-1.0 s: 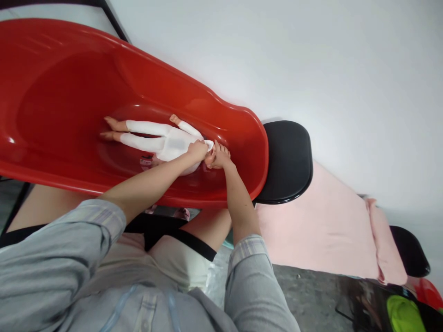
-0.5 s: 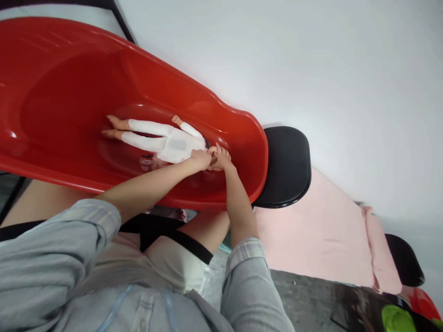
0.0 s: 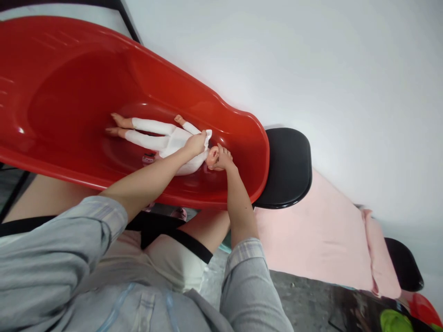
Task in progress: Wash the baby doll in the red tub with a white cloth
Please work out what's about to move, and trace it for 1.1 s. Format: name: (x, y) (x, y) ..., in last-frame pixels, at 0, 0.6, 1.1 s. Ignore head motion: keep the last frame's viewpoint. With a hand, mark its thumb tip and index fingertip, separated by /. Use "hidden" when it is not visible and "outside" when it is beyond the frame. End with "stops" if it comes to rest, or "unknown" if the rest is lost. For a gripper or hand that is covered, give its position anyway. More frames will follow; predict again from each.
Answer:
white cloth: (208, 137) (210, 144) (209, 158)
left hand: (204, 146)/(205, 136) (207, 156)/(209, 152) (203, 167)/(207, 161)

